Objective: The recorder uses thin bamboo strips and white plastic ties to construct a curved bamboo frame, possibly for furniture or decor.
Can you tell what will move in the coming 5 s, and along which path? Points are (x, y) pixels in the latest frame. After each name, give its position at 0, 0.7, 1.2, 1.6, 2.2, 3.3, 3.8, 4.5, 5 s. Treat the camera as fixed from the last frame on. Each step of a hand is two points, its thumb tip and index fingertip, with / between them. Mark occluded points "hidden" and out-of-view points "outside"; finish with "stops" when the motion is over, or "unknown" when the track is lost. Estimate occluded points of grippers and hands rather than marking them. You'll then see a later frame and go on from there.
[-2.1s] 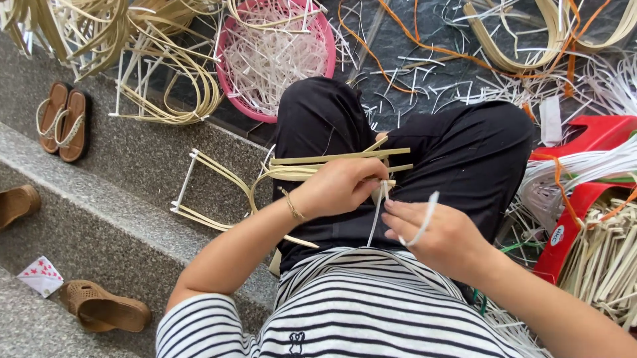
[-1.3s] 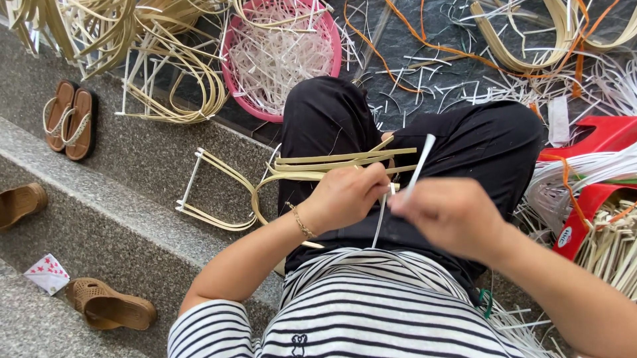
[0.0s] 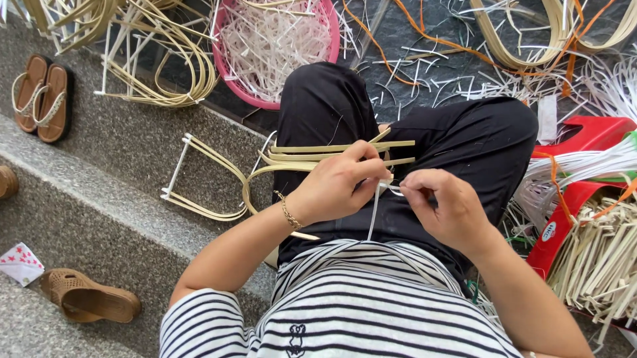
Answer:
curved bamboo frame with white-wrapped crossbar: (247, 187) (242, 191) (249, 192) (246, 193) (238, 201) (540, 179) (475, 180) (238, 204) (242, 206)
green-handled scissors: (482, 296) (482, 296) (482, 296) (482, 296) (482, 296) (471, 216) (469, 224) (489, 244) (497, 251)
short white plastic tie: (393, 189) (395, 177) (385, 192) (376, 185) (370, 176) (480, 118) hidden hidden hidden
left hand: (379, 185)/(382, 180) (389, 192)/(380, 184) (371, 194)/(383, 186) (366, 188)/(378, 181) (363, 173)/(377, 161) (444, 142)/(446, 127) (408, 143)/(404, 130) (211, 145)/(199, 131) (315, 159)/(309, 152)
right hand: (405, 189)/(417, 177) (394, 173)/(390, 170) (393, 180)/(383, 164) (373, 193)/(366, 187) (476, 220)/(463, 221) (443, 240)/(465, 199) (445, 229)/(459, 211) unknown

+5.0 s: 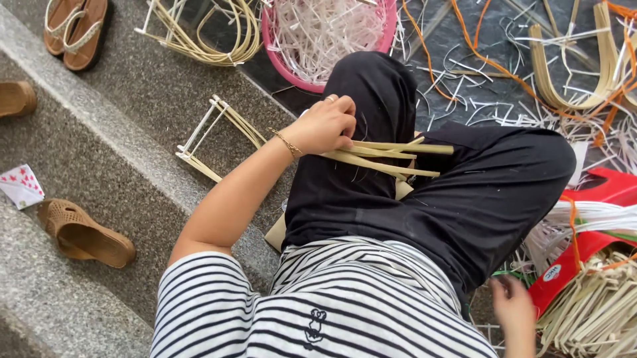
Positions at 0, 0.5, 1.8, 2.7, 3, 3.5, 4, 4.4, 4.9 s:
long thin bamboo strip: (378, 146) (355, 86) (344, 157) (309, 158) (284, 164) (282, 163) (284, 157) (286, 184) (267, 182)
green-handled scissors: (501, 278) (469, 301) stops
short bamboo stick with bent ends: hidden hidden hidden (493, 162) (481, 153) (439, 196) (432, 210) (459, 209) (444, 195)
left hand: (348, 148)/(343, 139) (326, 105)/(321, 100) (410, 143)/(418, 112) (420, 217)/(417, 185) (421, 197)/(402, 178) (422, 178)/(431, 131) (411, 172)/(418, 158) (348, 98)/(363, 96) (264, 75)/(279, 75)
right hand: (493, 280)/(506, 276) (508, 224)/(521, 203) (587, 289)/(595, 294) (538, 147)/(504, 155) (524, 139)/(491, 144) (435, 174)/(421, 187) (411, 189)/(395, 192) (466, 200)/(443, 183) (449, 193)/(437, 189)

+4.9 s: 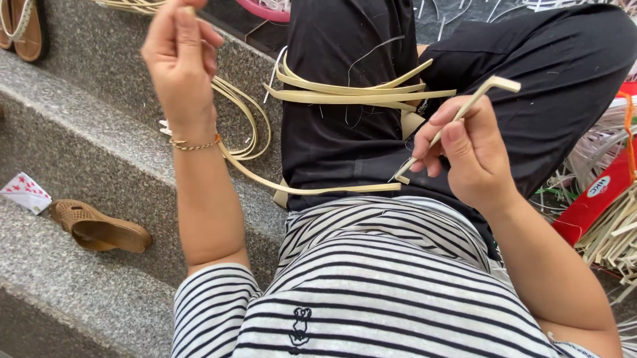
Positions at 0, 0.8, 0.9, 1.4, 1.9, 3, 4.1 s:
long thin bamboo strip: (225, 153) (238, 132) (238, 133) (252, 124) (277, 100) (297, 79) (279, 101)
short bamboo stick with bent ends: (445, 129) (397, 149) (398, 152) (399, 154) (396, 144) (406, 129) (411, 138)
left hand: (186, 9)/(208, 4) (408, 97)/(411, 87) (406, 109)/(410, 100) (411, 113)/(417, 106) (395, 96)/(399, 90) (401, 87)/(406, 78) (410, 98)/(417, 92)
right hand: (451, 126)/(437, 123) (395, 146)/(387, 150) (397, 147)/(387, 151) (398, 144)/(386, 152) (494, 87)/(489, 76) outside outside

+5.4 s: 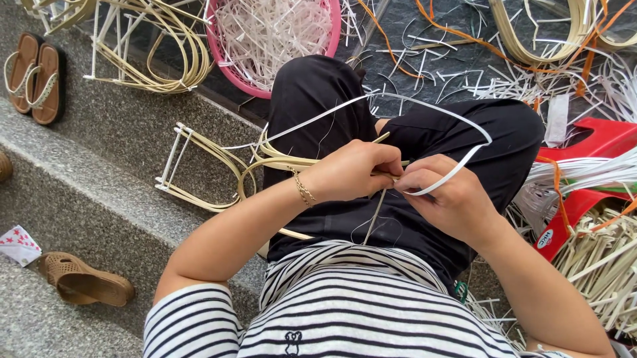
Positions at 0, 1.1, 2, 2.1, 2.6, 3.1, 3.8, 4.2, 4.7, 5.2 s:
long thin bamboo strip: (242, 181) (246, 186) (244, 199) (242, 200) (244, 189) (243, 199) (239, 208) (260, 229) (260, 232) (241, 198)
long white plastic tie: (398, 97) (332, 77) (411, 81) (392, 75) (414, 145) (420, 129) (404, 116) (399, 127) (351, 225) (487, 153)
left hand: (393, 186)/(395, 175) (403, 186)/(395, 179) (402, 200)/(386, 194) (392, 196)/(386, 187) (383, 180)/(388, 173) (390, 202)/(393, 189) (384, 208)/(392, 191) (370, 193)/(376, 186) (378, 189)/(386, 185) (376, 179)/(368, 174)
right hand: (402, 192)/(402, 183) (410, 173)/(416, 188) (387, 162)/(396, 171) (382, 172)/(388, 184) (390, 211)/(387, 205) (393, 176)/(397, 190) (386, 170)/(399, 175) (364, 186)/(355, 189) (374, 202)/(368, 199) (547, 170)/(532, 165)

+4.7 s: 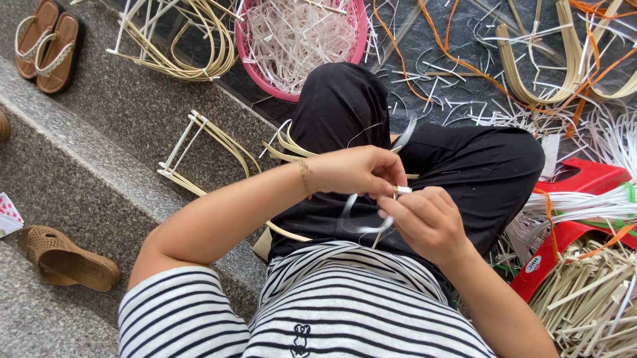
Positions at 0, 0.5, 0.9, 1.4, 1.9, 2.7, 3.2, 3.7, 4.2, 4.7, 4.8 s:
long thin bamboo strip: (269, 225) (255, 188) (248, 193) (262, 183) (259, 186) (262, 240) (258, 227) (254, 146) (293, 205) (280, 192) (290, 192)
short bamboo stick with bent ends: (384, 223) (381, 216) (383, 217) (385, 226) (386, 218) (395, 209) (420, 182) (382, 23) (415, 189) (425, 174) (435, 198)
long white plastic tie: (363, 227) (498, 172) (460, 144) (440, 182) (421, 154) (426, 164) (473, 201) (497, 106) (453, 195) (510, 217) (519, 250)
left hand: (392, 194)/(400, 191) (392, 185)/(384, 179) (398, 191)/(387, 178) (394, 192)/(397, 182) (389, 186)/(390, 181) (399, 177)/(395, 174) (377, 161)/(379, 156) (327, 32)/(316, 41) (366, 150)/(368, 144) (383, 147)/(371, 140) (384, 160)/(380, 152)
right hand: (389, 206)/(386, 202) (546, 195)/(533, 189) (410, 177)/(405, 191) (391, 222)/(392, 214) (414, 173)/(403, 197) (485, 160)/(459, 146) (375, 210)/(370, 191) (528, 200)/(518, 194) (400, 134)/(382, 127) (386, 186)/(369, 190) (367, 181)/(359, 190)

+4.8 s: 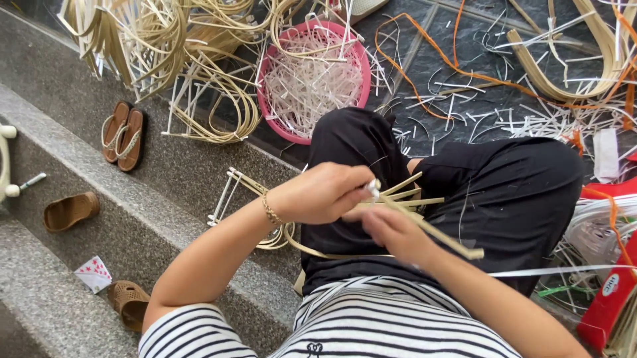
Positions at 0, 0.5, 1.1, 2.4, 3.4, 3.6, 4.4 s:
long thin bamboo strip: (289, 234) (295, 225) (303, 233) (287, 222) (284, 245) (283, 247) (276, 239)
short bamboo stick with bent ends: (425, 225) (432, 204) (446, 239) (428, 198) (424, 236) (426, 242) (430, 236)
long white plastic tie: (532, 271) (521, 245) (526, 240) (463, 205) (414, 199) (486, 217) (465, 251)
left hand: (369, 195)/(367, 188) (380, 185)/(370, 182) (390, 209)/(384, 205) (372, 172)/(370, 175) (377, 220)/(369, 210) (380, 225)/(370, 214) (379, 212)/(375, 207)
right hand: (373, 212)/(369, 221) (386, 234)/(375, 241) (382, 214)/(375, 219) (382, 222)/(384, 218) (415, 192)/(411, 212) (405, 202)/(411, 219) (383, 225)/(370, 227)

